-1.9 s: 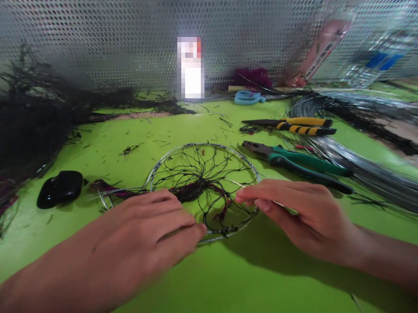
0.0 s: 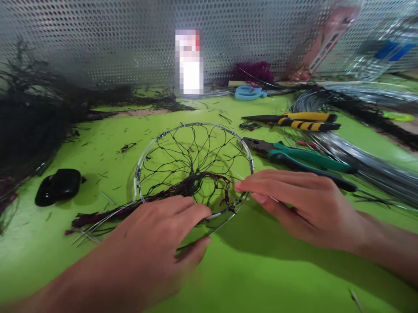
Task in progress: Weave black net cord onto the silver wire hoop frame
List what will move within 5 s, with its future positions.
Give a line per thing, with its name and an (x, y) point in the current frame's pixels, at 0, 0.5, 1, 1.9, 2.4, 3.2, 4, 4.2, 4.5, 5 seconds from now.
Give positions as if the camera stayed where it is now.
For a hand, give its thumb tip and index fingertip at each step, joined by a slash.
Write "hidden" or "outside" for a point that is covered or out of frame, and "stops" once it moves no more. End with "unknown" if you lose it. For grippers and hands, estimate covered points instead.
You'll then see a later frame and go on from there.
silver wire hoop with black net: (194, 174) (198, 180) (182, 167) (190, 172) (194, 180) (195, 179) (198, 178) (198, 176) (198, 181) (199, 184)
short silver tie wire: (248, 187) hidden hidden (228, 211) (218, 202) hidden hidden (234, 223) (250, 241) hidden
left hand: (203, 231)/(210, 215) (206, 223)/(215, 215) (184, 204)/(197, 190) (193, 213)/(202, 201) (213, 225)/(225, 230) (231, 230)/(230, 207) (232, 233)/(233, 218) (231, 230)/(231, 221) (229, 224)/(233, 221) (230, 231)/(230, 228)
right hand: (258, 193)/(236, 189) (260, 192)/(235, 184) (267, 235)/(250, 225) (241, 227)/(236, 243) (236, 230)/(230, 249) (227, 228)/(229, 245) (229, 229)/(240, 256) (227, 234)/(240, 255) (253, 240)/(243, 255) (249, 244)/(244, 249)

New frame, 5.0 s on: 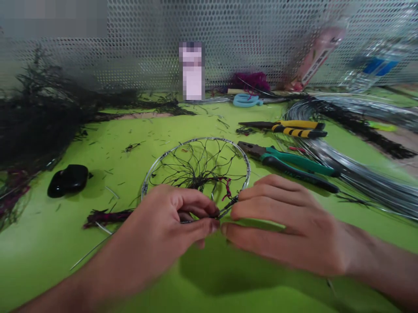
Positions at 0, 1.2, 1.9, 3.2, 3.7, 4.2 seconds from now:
silver wire hoop with black net: (196, 181) (199, 186) (201, 187) stops
left hand: (221, 222)/(222, 221) (216, 232)/(214, 240) (211, 214)/(218, 232) (204, 232)/(210, 249) (213, 223)/(208, 244) (215, 217)/(204, 243)
right hand: (236, 231)/(232, 236) (225, 221)/(221, 229) (229, 226)/(226, 230) (229, 219)/(225, 227) (229, 218)/(225, 224) (223, 207)/(224, 218)

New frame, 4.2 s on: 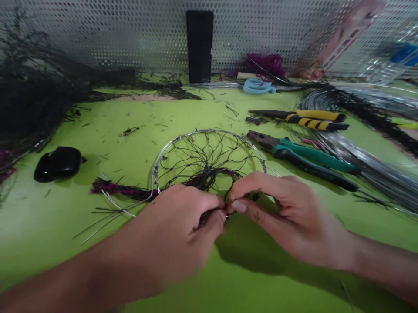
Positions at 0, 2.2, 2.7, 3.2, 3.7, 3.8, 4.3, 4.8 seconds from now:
left hand: (221, 211)/(208, 238) (203, 240)/(220, 243) unknown
right hand: (233, 201)/(233, 213) (246, 235)/(252, 259) (229, 207)/(229, 218) (228, 203)/(227, 211) (233, 197)/(233, 215) (236, 197)/(238, 217) (237, 207)/(236, 226) (239, 215)/(225, 213)

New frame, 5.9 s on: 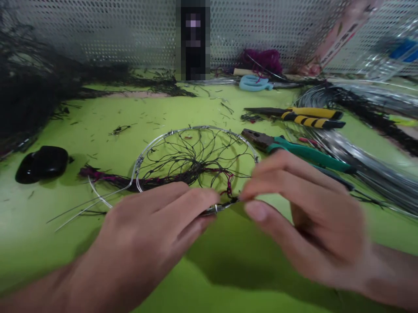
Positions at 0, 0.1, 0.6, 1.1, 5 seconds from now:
silver wire hoop with black net: (198, 171) (197, 169) (191, 164) (195, 164) (196, 182)
left hand: (210, 210)/(215, 211) (210, 210)/(215, 208) (212, 197)/(209, 194) (214, 202)/(219, 197) unknown
right hand: (240, 208)/(234, 212) (242, 224)/(236, 239) (215, 208)/(195, 215) (216, 206)/(203, 214) (209, 249)/(225, 242)

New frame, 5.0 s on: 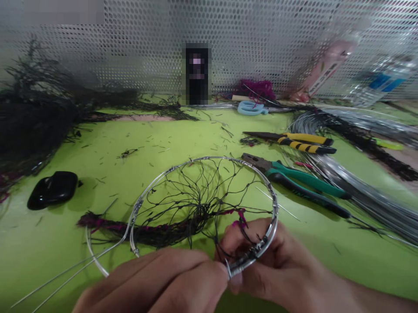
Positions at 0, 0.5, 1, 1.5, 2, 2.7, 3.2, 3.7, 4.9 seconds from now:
silver wire hoop with black net: (204, 216) (208, 217) (206, 205) (199, 205) (198, 205) (201, 203) (206, 201) (202, 198) (209, 199)
right hand: (220, 292)/(233, 279) (240, 272)/(232, 271) outside (246, 265)/(232, 266) (245, 263)/(237, 282) (220, 259)/(225, 279) (238, 256)/(255, 283) (238, 258)/(236, 258) (228, 229)/(230, 249)

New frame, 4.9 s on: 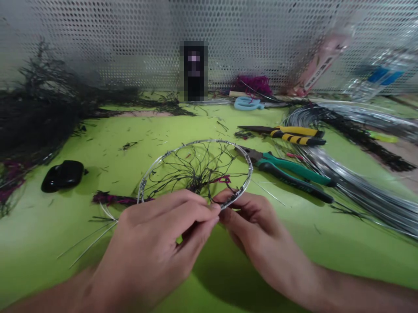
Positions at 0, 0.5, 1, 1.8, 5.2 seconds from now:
silver wire hoop with black net: (195, 180) (194, 180) (188, 181) (188, 184) (196, 190)
left hand: (215, 211)/(220, 222) (210, 208)/(217, 215) (200, 207)/(202, 214) (202, 215)/(201, 226) (186, 228)/(199, 226)
right hand: (210, 205)/(212, 222) (213, 219)/(230, 240) (214, 216)/(212, 215) (219, 209)/(216, 216) unknown

